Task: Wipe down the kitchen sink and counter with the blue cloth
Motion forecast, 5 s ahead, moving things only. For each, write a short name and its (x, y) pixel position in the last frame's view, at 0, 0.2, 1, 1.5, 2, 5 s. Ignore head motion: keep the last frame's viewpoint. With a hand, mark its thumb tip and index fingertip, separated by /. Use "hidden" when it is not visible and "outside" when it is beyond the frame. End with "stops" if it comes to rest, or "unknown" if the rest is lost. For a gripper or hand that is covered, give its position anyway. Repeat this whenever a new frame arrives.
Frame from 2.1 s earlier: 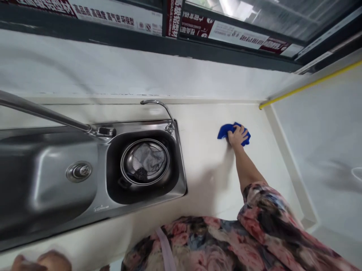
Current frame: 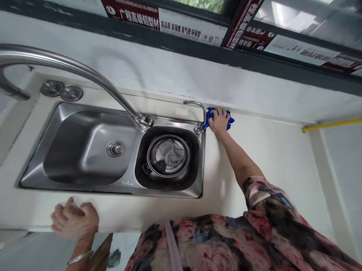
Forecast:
blue cloth: (218, 118) (218, 128) (178, 152) (185, 114) (150, 108) hidden
right hand: (211, 119)/(211, 113) (210, 128)/(210, 121) (182, 151)/(180, 143) (179, 118)/(180, 111) (148, 118)/(143, 113) unknown

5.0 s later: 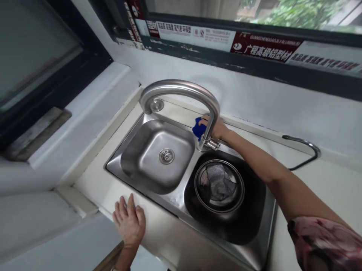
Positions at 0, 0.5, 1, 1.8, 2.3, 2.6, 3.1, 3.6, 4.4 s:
blue cloth: hidden (197, 128) (197, 127) (249, 145) (259, 146) (223, 129) (243, 136) (252, 146) (201, 122)

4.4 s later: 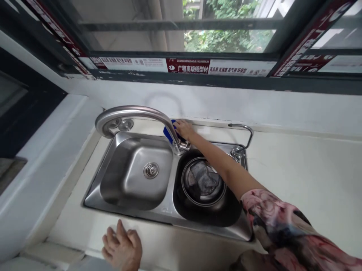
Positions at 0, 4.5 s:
blue cloth: (172, 131) (265, 173)
right hand: (176, 128)/(173, 126) (268, 175)/(267, 166)

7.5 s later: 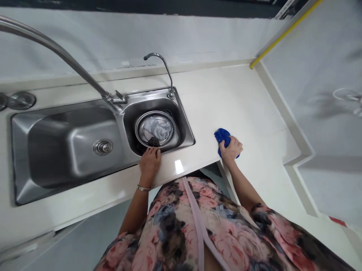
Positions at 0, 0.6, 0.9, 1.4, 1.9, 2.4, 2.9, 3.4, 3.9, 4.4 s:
blue cloth: (225, 141) (208, 133) (192, 142) (228, 147) (220, 139) (196, 138) (186, 109) (180, 92) (183, 97) (186, 116)
left hand: (159, 151)/(158, 147) (159, 151)/(159, 148) (158, 151)/(158, 147) (136, 160)/(129, 152) (105, 181)/(85, 182) (109, 179)/(90, 180) (110, 182)/(90, 180) (111, 183)/(91, 181) unknown
right hand: (224, 141)/(229, 137) (206, 135)/(208, 128) (187, 147)/(187, 140) (228, 150)/(230, 144) (216, 138)/(221, 133) (193, 137)/(194, 133) (182, 107)/(185, 102) (176, 89)/(174, 83) (179, 98)/(178, 91) (182, 118)/(180, 113)

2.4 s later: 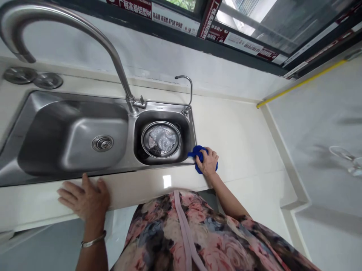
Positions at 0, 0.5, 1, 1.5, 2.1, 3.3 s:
blue cloth: (201, 157) (197, 127) (195, 111) (197, 117) (196, 134) (200, 148)
right hand: (197, 156)/(200, 152) (194, 125)/(197, 121) (192, 108)/(191, 102) (193, 116)/(193, 110) (191, 135)/(191, 130) (202, 142)/(201, 139)

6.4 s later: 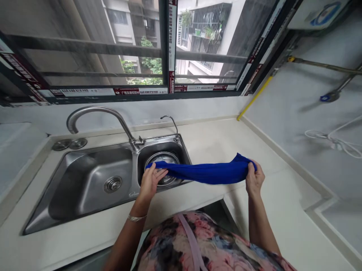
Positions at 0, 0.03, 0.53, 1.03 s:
blue cloth: (205, 172) (205, 173) (217, 169) (219, 175)
left hand: (157, 162)/(155, 168) (156, 161)/(154, 167) (168, 158)/(169, 159) unknown
right hand: (250, 163)/(247, 160) (249, 163)/(247, 160) (264, 156)/(262, 155) (236, 163)/(236, 160)

